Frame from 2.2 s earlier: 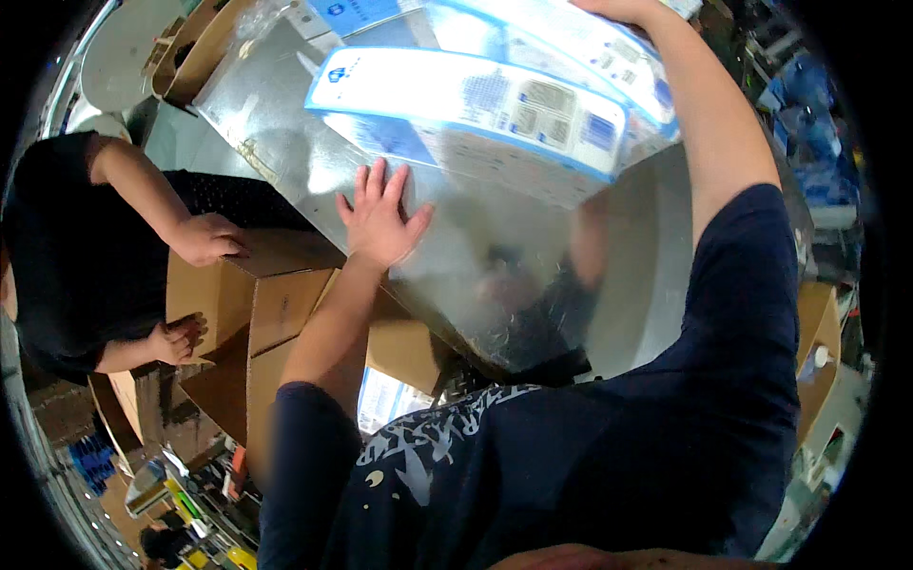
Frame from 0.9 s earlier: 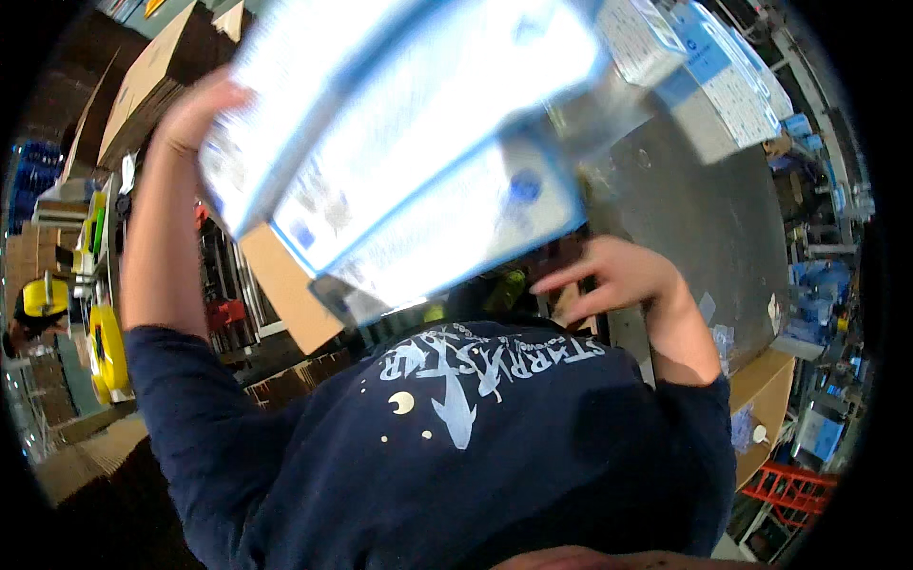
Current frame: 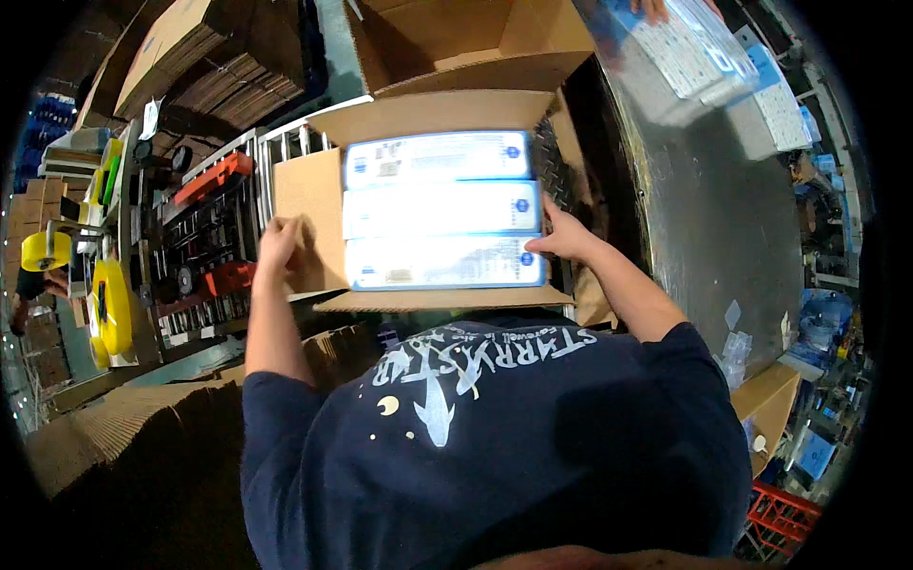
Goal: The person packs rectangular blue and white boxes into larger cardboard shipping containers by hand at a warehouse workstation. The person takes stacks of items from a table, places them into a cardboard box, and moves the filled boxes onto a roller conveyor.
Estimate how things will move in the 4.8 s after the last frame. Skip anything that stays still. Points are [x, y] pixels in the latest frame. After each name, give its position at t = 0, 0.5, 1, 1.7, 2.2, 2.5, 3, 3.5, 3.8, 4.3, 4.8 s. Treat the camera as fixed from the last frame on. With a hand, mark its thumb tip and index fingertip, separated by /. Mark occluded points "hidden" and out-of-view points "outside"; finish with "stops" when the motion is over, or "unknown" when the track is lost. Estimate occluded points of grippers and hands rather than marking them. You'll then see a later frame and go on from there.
brown cardboard shipping box: [428, 207] [440, 198] [425, 207] [233, 188] [181, 204] [187, 210] [174, 241] hidden hidden hidden hidden
left hand: [298, 220]/[290, 223] [386, 343]/[391, 288] [376, 230]/[340, 197] [260, 185]/[240, 167] [234, 201]/[213, 184] [217, 226]/[222, 211] [296, 310]/[290, 297] unknown
right hand: [532, 248]/[540, 195] [493, 242]/[480, 198] [503, 176]/[501, 169] [302, 162]/[322, 144] [243, 184]/[259, 176] [476, 254]/[477, 248] [472, 226]/[471, 219] [543, 240]/[539, 233] [531, 226]/[524, 218] [519, 251]/[512, 244] [542, 287]/[511, 178]

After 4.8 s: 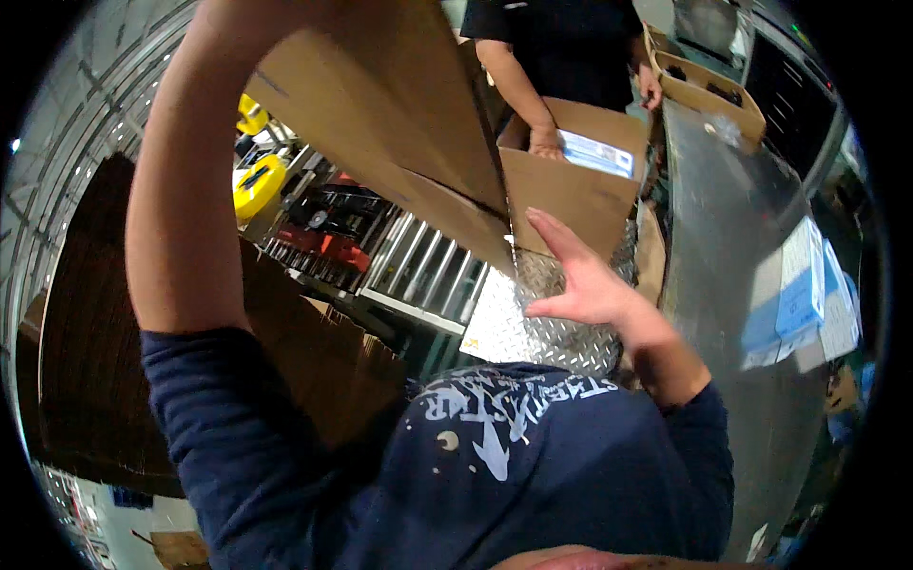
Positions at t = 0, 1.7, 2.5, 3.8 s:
brown cardboard shipping box: [399, 128] [535, 246] [543, 296] [549, 294]
left hand: outside [461, 247]/[469, 204] [409, 281]/[418, 278] [434, 295]/[444, 283]
right hand: [533, 303]/[533, 214] [583, 186]/[599, 164] [642, 317]/[637, 316] [605, 346]/[607, 329]

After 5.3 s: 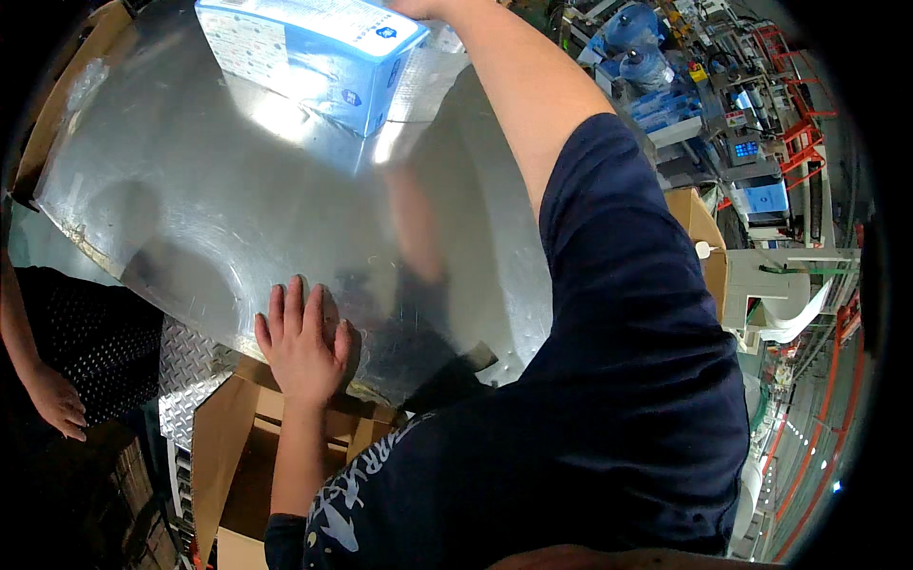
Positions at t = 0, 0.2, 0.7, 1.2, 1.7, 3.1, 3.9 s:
three blue and white packs: [328, 50] [337, 44] [334, 69] [307, 105] [417, 339] [305, 454] [318, 484]
three blue and white packs: hidden hidden hidden hidden outside outside [352, 39]
left hand: [340, 327]/[317, 291] [345, 326]/[323, 289] [348, 331]/[325, 295] [196, 196]/[217, 183] [308, 389]/[286, 327] [338, 483]/[309, 456] [271, 272]/[236, 241]
right hand: [392, 4]/outside [420, 18]/outside outside [380, 78]/[374, 11] [491, 258]/[455, 203] [484, 459]/[445, 431] [325, 72]/[349, 31]

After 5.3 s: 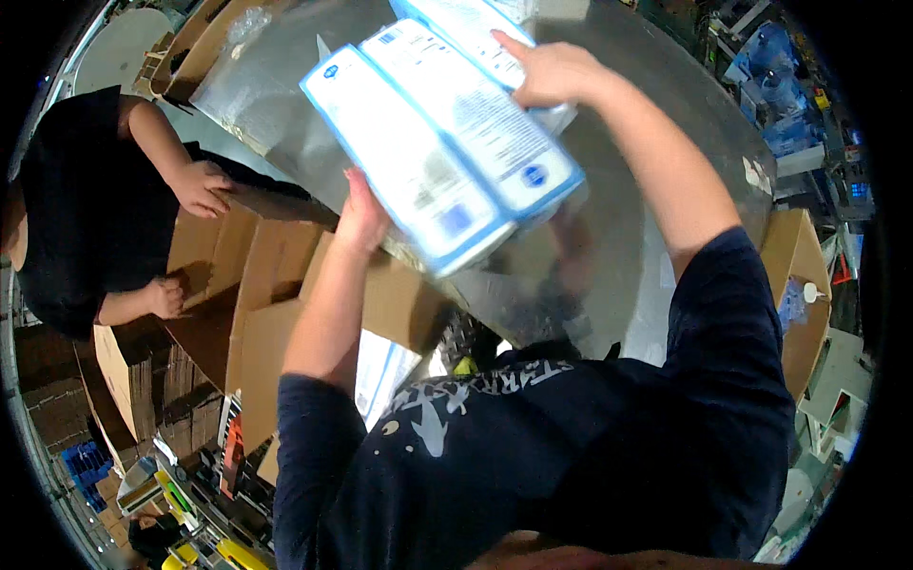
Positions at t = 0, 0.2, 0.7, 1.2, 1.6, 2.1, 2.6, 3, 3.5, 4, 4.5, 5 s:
brown cardboard shipping box: [342, 356] [342, 356] [342, 356] [342, 356] [342, 356] [342, 356] [342, 356] [342, 356] [342, 356] [350, 451] [349, 429] [326, 400]
three blue and white packs: [449, 128] [474, 207] [391, 259] [338, 414] [329, 398] [331, 405] [331, 405] [331, 405] [331, 405] [331, 405] [331, 405] hidden
small clear plastic piece: hidden hidden hidden hidden hidden [701, 246] [685, 228] [653, 168] [325, 354] hidden hidden hidden
left hand: [376, 175]/[376, 156] [400, 264]/[388, 229] [257, 331]/[250, 248] [322, 425]/[298, 403] [361, 459]/[352, 429] [337, 382]/[330, 363] [351, 352]/[336, 321] [356, 335]/[334, 320] [361, 397]/[351, 382] [331, 516]/[318, 511] [369, 469]/[322, 464] [270, 428]/[263, 421]
right hand: [527, 106]/[504, 38] [560, 170]/[550, 118] [560, 158]/[513, 141] [457, 390]/[438, 356] [573, 304]/[571, 270] [698, 255]/[703, 252] [690, 233]/[691, 225] [647, 198]/[651, 167] [347, 368]/[338, 351] [367, 428]/[336, 408] [287, 415]/[281, 401] [341, 366]/[343, 341]

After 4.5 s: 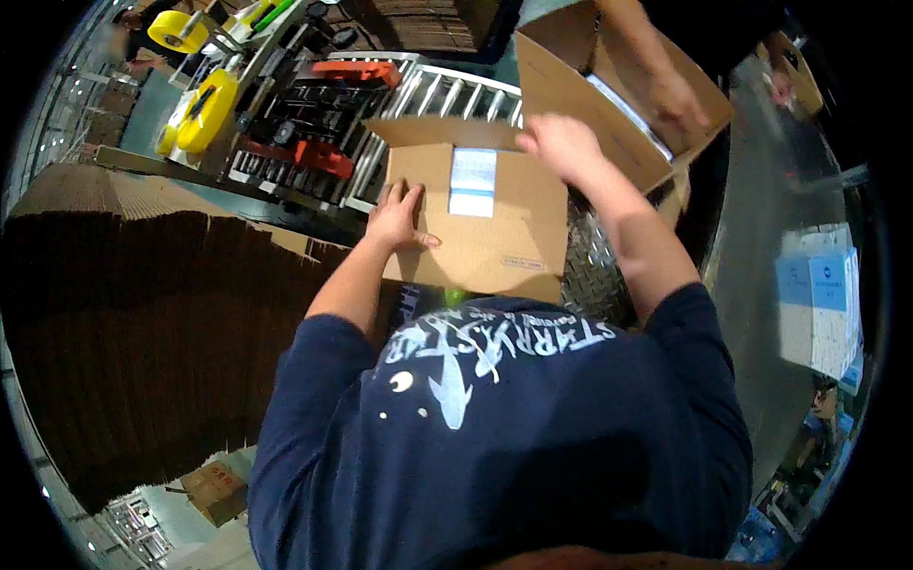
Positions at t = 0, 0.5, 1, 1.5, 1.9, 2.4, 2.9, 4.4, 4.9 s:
brown cardboard shipping box: [478, 214] [484, 174] [372, 96] [331, 97] [278, 119] [278, 119] hidden hidden hidden
left hand: [425, 245]/[413, 186] [433, 115]/[429, 105] [383, 88]/[377, 64] [362, 118]/[372, 87] [288, 84]/[278, 56] unknown
right hand: [522, 147]/[531, 138] [559, 199]/[576, 196] [428, 79]/[452, 71] [496, 246]/[502, 247] [562, 258]/[566, 255] [571, 296]/[575, 294] [574, 257]/[576, 246] [589, 178]/[600, 142] [549, 189]/[539, 183]

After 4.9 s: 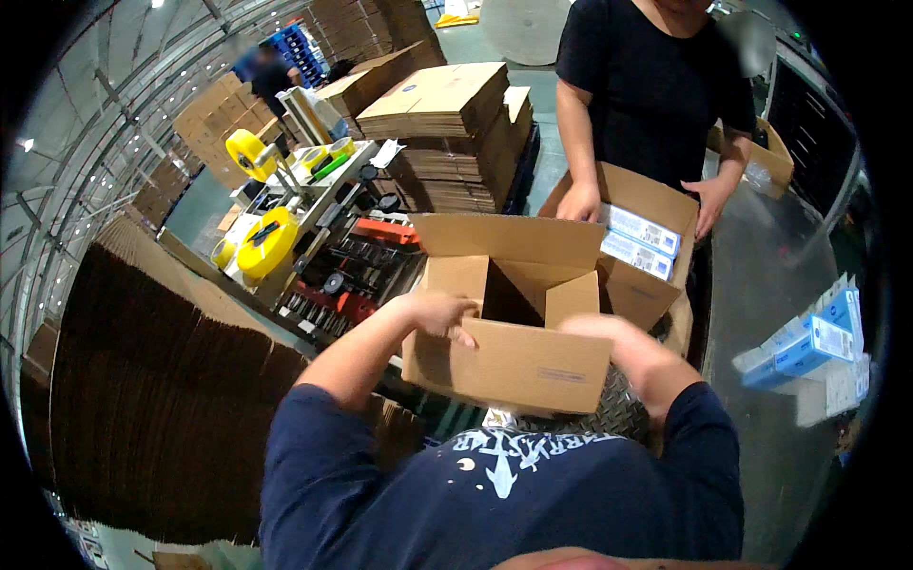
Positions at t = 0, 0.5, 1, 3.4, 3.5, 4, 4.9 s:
brown cardboard shipping box: [506, 313] [517, 344] [529, 346] [617, 351] stops
left hand: [469, 356]/[475, 314] [452, 342]/[440, 321] [416, 348]/[420, 337] [704, 398]/[721, 371] [701, 400]/[717, 372] unknown
right hand: [557, 345]/[550, 341] [567, 356]/[574, 317] [653, 356]/[646, 348] [804, 312]/[818, 312] [830, 363]/[840, 368] [817, 359]/[833, 336] [810, 362]/[828, 342]

